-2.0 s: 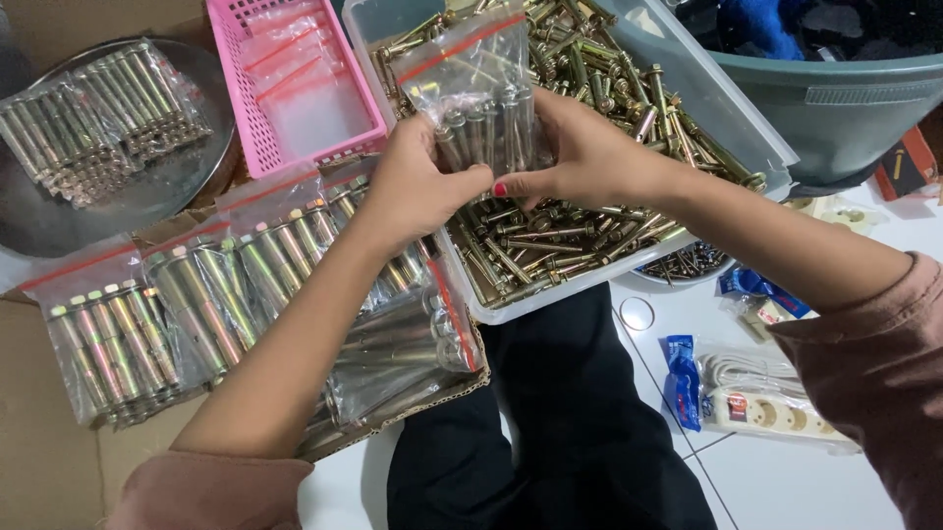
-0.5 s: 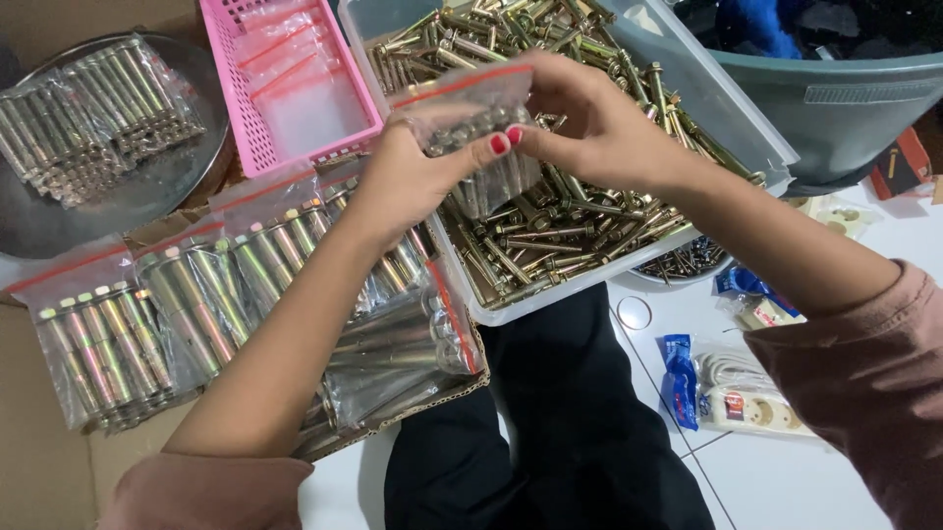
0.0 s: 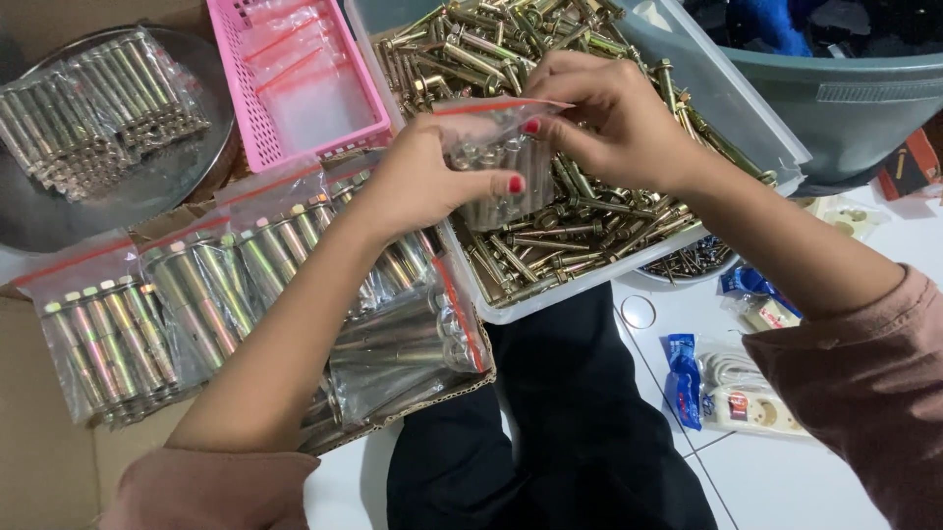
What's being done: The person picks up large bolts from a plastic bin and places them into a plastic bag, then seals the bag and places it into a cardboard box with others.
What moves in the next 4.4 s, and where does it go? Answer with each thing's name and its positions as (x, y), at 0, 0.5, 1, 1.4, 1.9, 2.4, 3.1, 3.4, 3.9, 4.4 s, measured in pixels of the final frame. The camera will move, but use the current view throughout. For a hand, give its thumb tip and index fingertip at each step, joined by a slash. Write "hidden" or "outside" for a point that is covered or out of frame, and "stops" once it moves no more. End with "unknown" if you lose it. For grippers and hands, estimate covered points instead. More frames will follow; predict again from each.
clear zip bag of bolts: (498, 156) (509, 153) (521, 120) (525, 120) (513, 101) (485, 81) (496, 96) (491, 104) (494, 106) (497, 109)
left hand: (520, 179)/(511, 160) (505, 188)/(501, 131) (509, 147)/(502, 140) (520, 143)/(492, 87) (498, 158)/(509, 141) (501, 103)/(485, 80) (492, 100)/(499, 100) (479, 99)/(479, 139) (488, 104)/(495, 98) (487, 101)/(492, 93)
right hand: (529, 125)/(516, 129) (572, 113)/(529, 115) (566, 73)/(542, 77) (565, 67)/(545, 72) (551, 39)/(525, 42) (512, 44)/(494, 51) (500, 76)/(503, 63) (514, 60)/(493, 53) (516, 61)/(497, 63) (524, 61)/(509, 71)

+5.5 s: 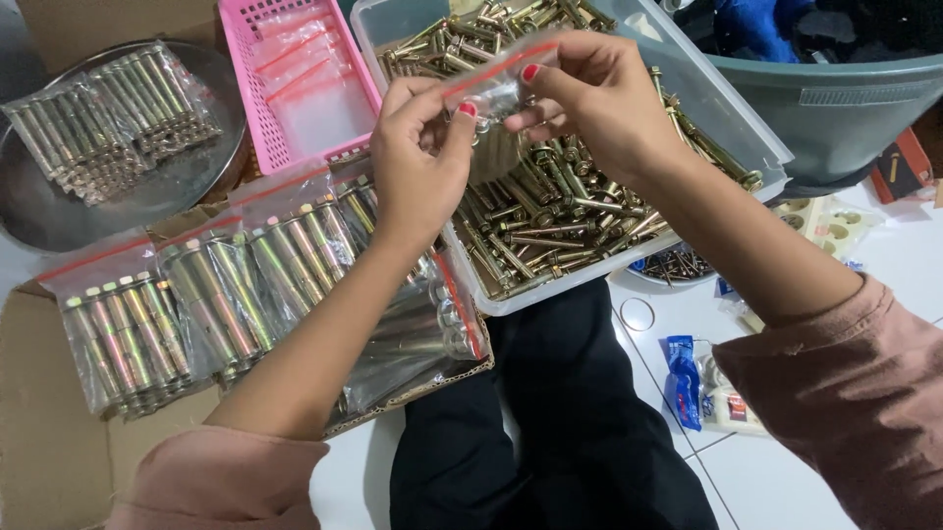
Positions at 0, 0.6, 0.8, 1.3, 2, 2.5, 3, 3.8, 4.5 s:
clear zip bag of bolts: (497, 106) (496, 107) (498, 107) (501, 117) (502, 119) (505, 122) (499, 130) (482, 104) (497, 117)
left hand: (470, 114)/(473, 90) (465, 108)/(473, 86) (474, 106)/(480, 81) (479, 112)/(485, 92) (489, 115)/(485, 98) (487, 114)/(482, 114) (514, 164)/(498, 106) (499, 126)/(491, 100) (502, 117)/(505, 111)
right hand: (529, 75)/(505, 63) (517, 86)/(503, 76) (521, 87)/(510, 77) (514, 101)/(507, 97) (509, 103)/(509, 107) (524, 85)/(528, 108) (529, 65)/(535, 89) (494, 88)/(491, 81) (497, 92)/(516, 97)

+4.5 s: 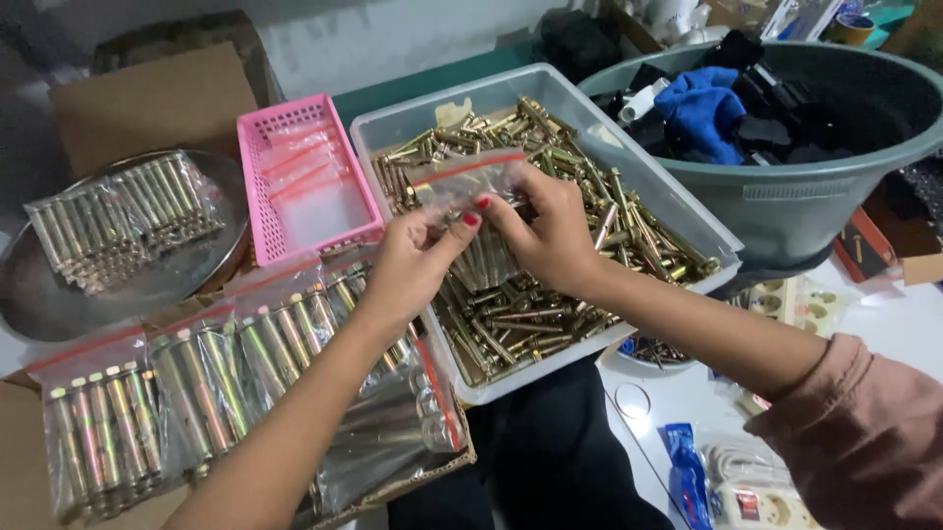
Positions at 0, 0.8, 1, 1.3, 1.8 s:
left hand: (479, 216)/(483, 208) (460, 215)/(457, 214) (458, 226)/(452, 218) (467, 235)/(471, 235) (453, 221)/(424, 167)
right hand: (473, 196)/(491, 199) (493, 188)/(477, 178) (493, 205)/(479, 188) (499, 197)/(486, 204) (498, 198)/(492, 206)

